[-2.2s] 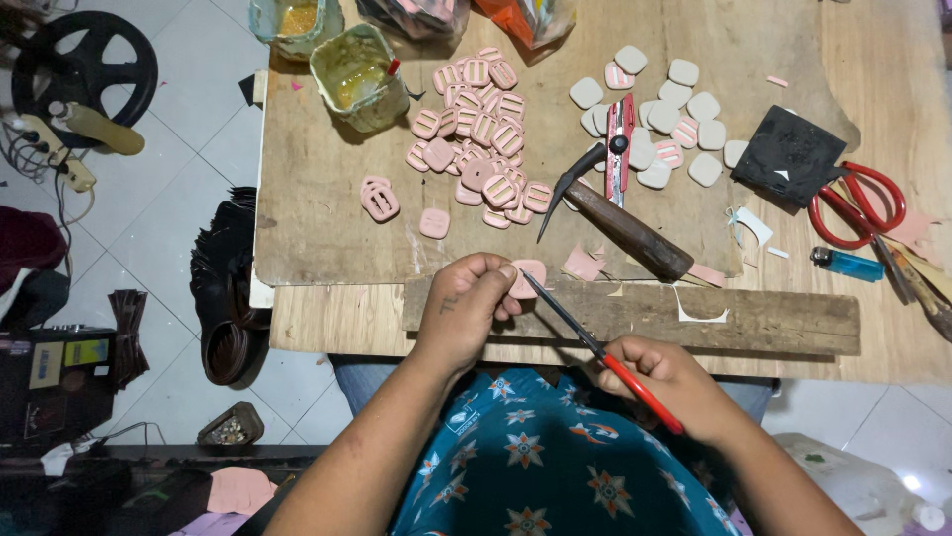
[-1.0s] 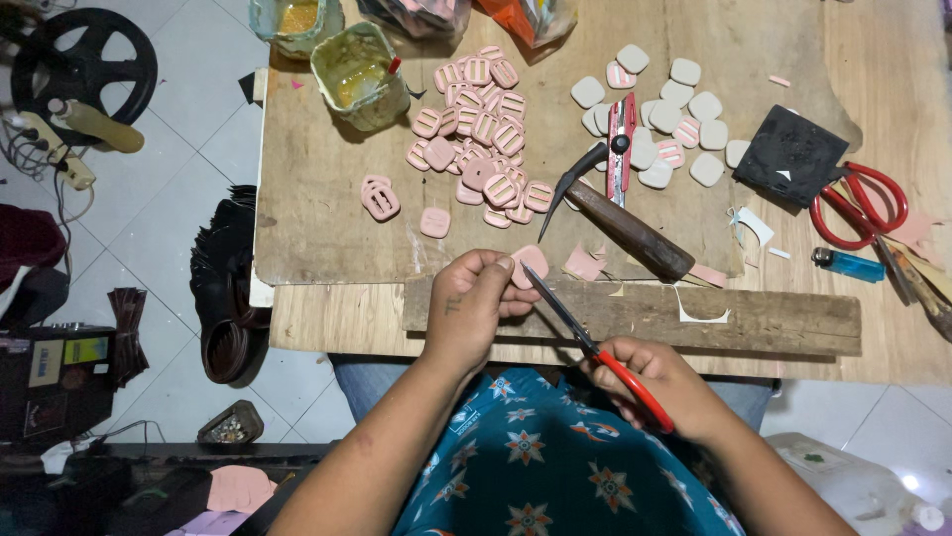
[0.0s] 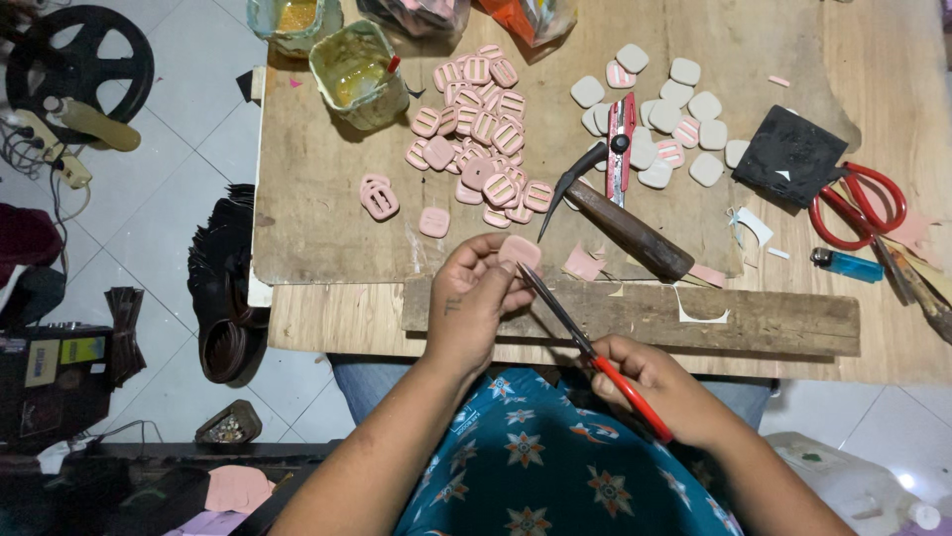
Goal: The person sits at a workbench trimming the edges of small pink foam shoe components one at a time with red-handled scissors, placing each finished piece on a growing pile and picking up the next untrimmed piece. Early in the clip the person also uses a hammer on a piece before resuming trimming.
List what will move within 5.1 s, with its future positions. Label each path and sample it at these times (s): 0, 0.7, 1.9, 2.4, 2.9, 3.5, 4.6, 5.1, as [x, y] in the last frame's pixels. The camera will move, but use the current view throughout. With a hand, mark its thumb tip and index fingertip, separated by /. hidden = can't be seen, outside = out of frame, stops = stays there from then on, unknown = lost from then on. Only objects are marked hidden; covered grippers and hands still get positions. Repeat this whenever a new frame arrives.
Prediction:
red-handled scissors: [595, 357] [598, 359] [606, 337] [618, 319] [616, 316] [604, 348] [600, 349] [608, 350]
pink foam shoe piece: [519, 255] [520, 270] [450, 230] [435, 230] [420, 231] stops
pink foam shoe piece: [498, 189] [498, 189] [498, 189] [498, 189] [501, 180] [535, 248] [538, 258] [537, 262]
left hand: [506, 264]/[509, 244] [497, 255]/[512, 266] [431, 222]/[439, 226] [469, 205]/[467, 188] [496, 190]/[499, 171] [519, 241]/[516, 231] [518, 258]/[519, 250] [519, 259]/[522, 249]
right hand: [592, 385]/[589, 375] [596, 382]/[591, 373] [601, 366]/[610, 352] [612, 348]/[625, 340] [607, 341]/[617, 335] [603, 366]/[596, 363] [599, 366]/[587, 371] [608, 372]/[601, 372]

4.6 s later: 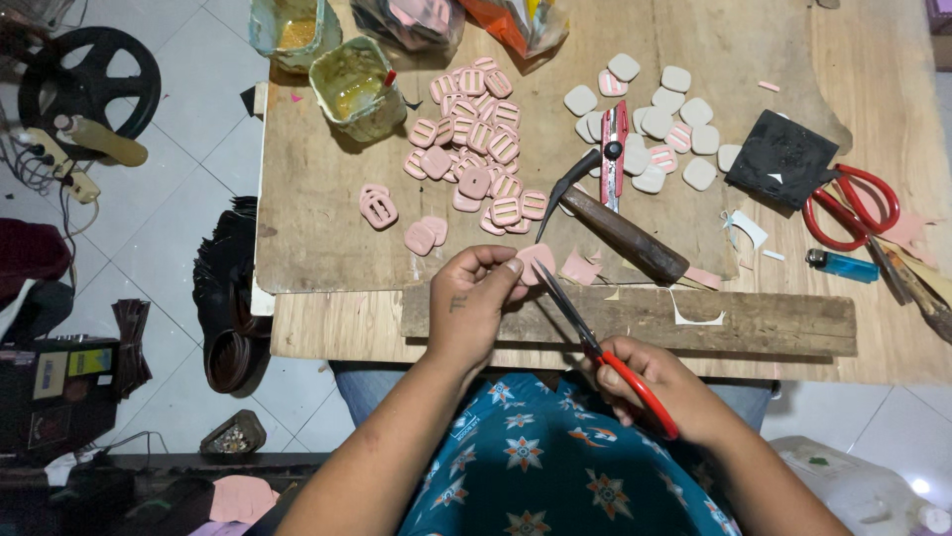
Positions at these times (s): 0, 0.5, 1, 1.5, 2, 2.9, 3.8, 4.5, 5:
right hand: [598, 370]/[587, 375] [608, 376]/[601, 376] [603, 379]/[601, 381] [596, 378]/[606, 386] [605, 382]/[600, 381] stops

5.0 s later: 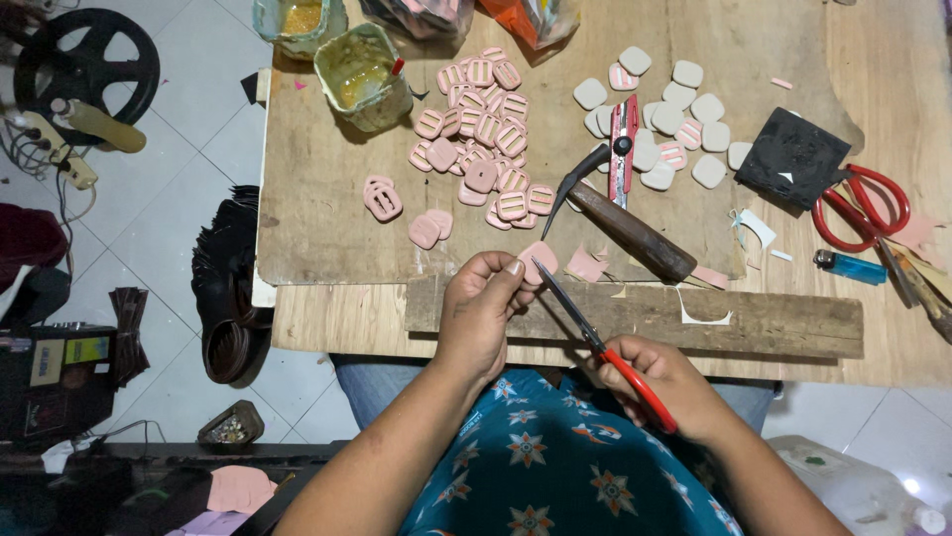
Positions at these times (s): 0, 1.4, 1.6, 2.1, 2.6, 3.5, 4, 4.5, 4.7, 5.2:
pink foam shoe piece: [537, 262] [531, 274] [525, 269] [531, 276] [531, 280] [526, 266] [529, 273] [526, 272] stops
left hand: [517, 265]/[521, 267] [512, 264]/[523, 265] [514, 262]/[512, 242] [510, 259]/[522, 266] [512, 260]/[521, 274] [518, 268]/[521, 251] [525, 280]/[520, 272] [515, 277]/[500, 256] stops
right hand: [602, 370]/[601, 377] [601, 377]/[607, 383] [603, 384]/[605, 381] [605, 391]/[603, 382] [607, 383]/[607, 380] [597, 386]/[611, 374] [586, 388]/[616, 379] [584, 383]/[604, 371] [589, 383]/[604, 368] [591, 385]/[617, 365]

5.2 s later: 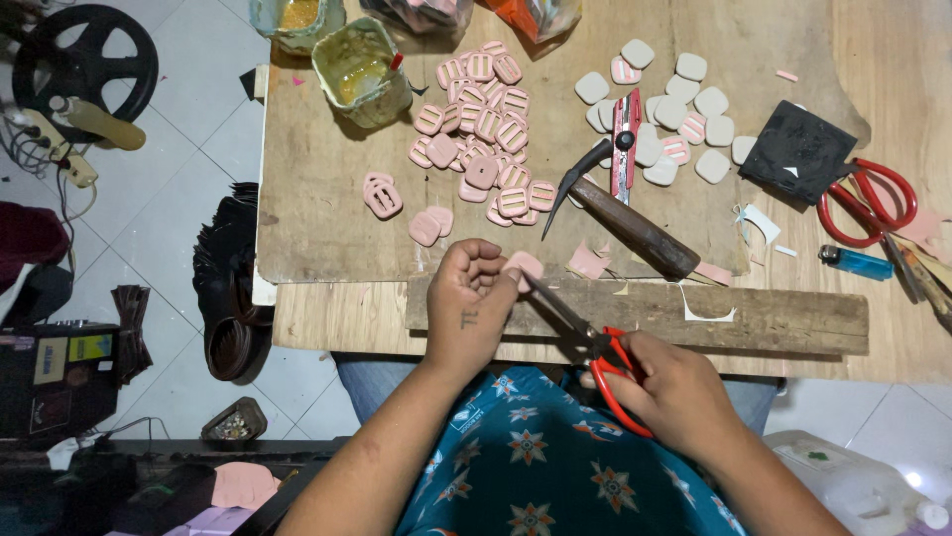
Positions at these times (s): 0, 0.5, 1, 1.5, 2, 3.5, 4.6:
red-handled scissors: [599, 347] [624, 293] [621, 292] [619, 295] [622, 296] [625, 283] [621, 287]
pink foam shoe piece: [522, 270] [433, 236] stops
pink foam shoe piece: [480, 171] [480, 171] [475, 152] [497, 195] [528, 249] [516, 268] [515, 267]
left hand: [512, 271]/[500, 251] [427, 226]/[422, 219] [487, 189]/[487, 152] [500, 206]/[499, 183] [520, 257]/[523, 233] [502, 267]/[503, 250] [500, 267]/[501, 253]
right hand: [593, 382]/[619, 361] [620, 331]/[650, 299] [615, 327]/[654, 314] [614, 329]/[649, 311] [615, 331]/[645, 306] [633, 327]/[651, 279] [618, 382]/[605, 374]

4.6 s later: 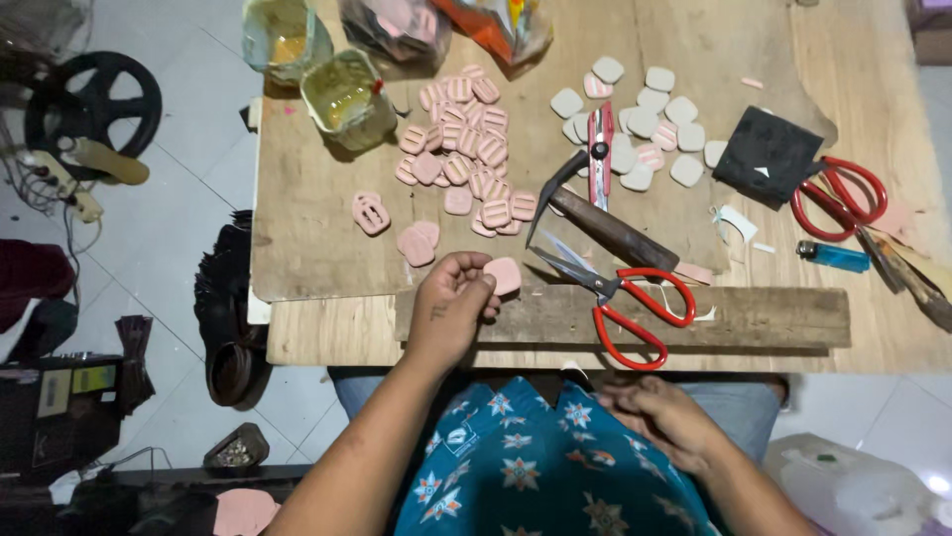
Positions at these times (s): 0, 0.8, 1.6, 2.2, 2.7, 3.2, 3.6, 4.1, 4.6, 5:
red-handled scissors: [610, 290] [610, 290] [608, 290] [627, 283] [616, 355] [602, 378] [562, 364] [556, 340] [551, 325] [588, 347]
pink foam shoe piece: [501, 275] [502, 281] [505, 279] [504, 273] [516, 268] [586, 362] [547, 345] [540, 321] [539, 308] [592, 325]
left hand: [489, 277]/[490, 264] [491, 283]/[492, 269] [497, 284]/[500, 279] [495, 277]/[497, 265] [499, 267]/[503, 264] [568, 342]/[578, 345] [528, 325]/[539, 329] [520, 306]/[533, 304] [516, 297]/[527, 294] [569, 311]/[577, 311]
right hand: [613, 388]/[601, 381] [643, 401]/[626, 379] [626, 336]/[645, 286] [649, 332]/[666, 277] [633, 382]/[588, 361] [605, 421]/[583, 372] [776, 368]/[763, 379] [751, 426]/[726, 422] [798, 426]/[761, 413] [625, 388]/[595, 362]

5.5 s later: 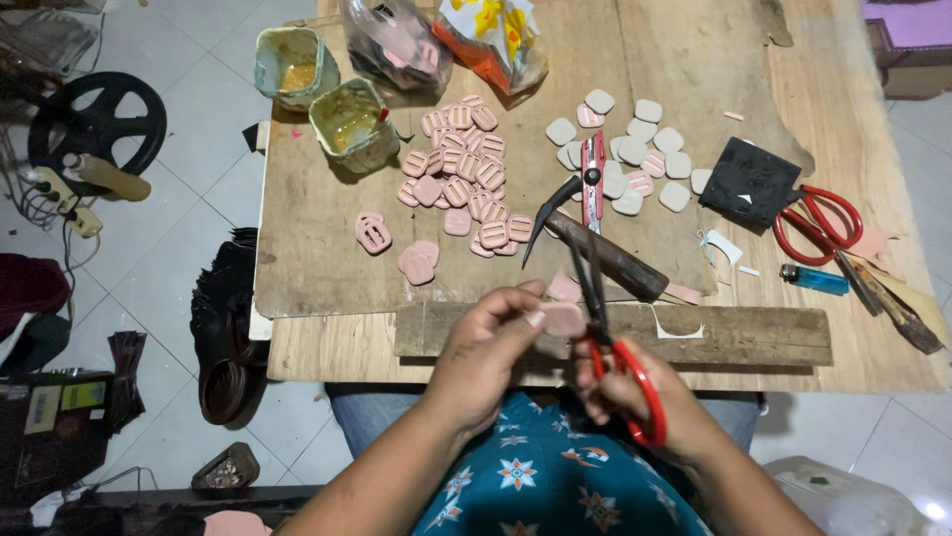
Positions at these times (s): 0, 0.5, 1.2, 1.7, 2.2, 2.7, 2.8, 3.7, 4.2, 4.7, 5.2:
red-handled scissors: [602, 339] [594, 376] [588, 379] [584, 380] [582, 380] [595, 378] [595, 378] [594, 387] stops
pink foam shoe piece: [561, 319] [519, 292] [519, 284] [517, 292] [518, 289] [517, 290] [519, 295] [518, 304] [521, 295] [519, 303] [509, 285]
left hand: [532, 317]/[540, 315] [499, 288]/[501, 276] [502, 290]/[505, 279] [500, 294]/[505, 285] [498, 293]/[500, 284] [501, 288]/[506, 276] [501, 289]/[509, 277] [502, 296]/[512, 285] [503, 287]/[515, 295] [500, 291]/[515, 308] [500, 291]/[502, 285]
right hand: [605, 376]/[582, 352] [613, 405]/[579, 392] [593, 401]/[577, 401] [592, 407]/[575, 399] [588, 407]/[575, 402] [609, 401]/[583, 401] [610, 402]/[583, 401] [594, 416]/[595, 414] [599, 421]/[596, 411] stops

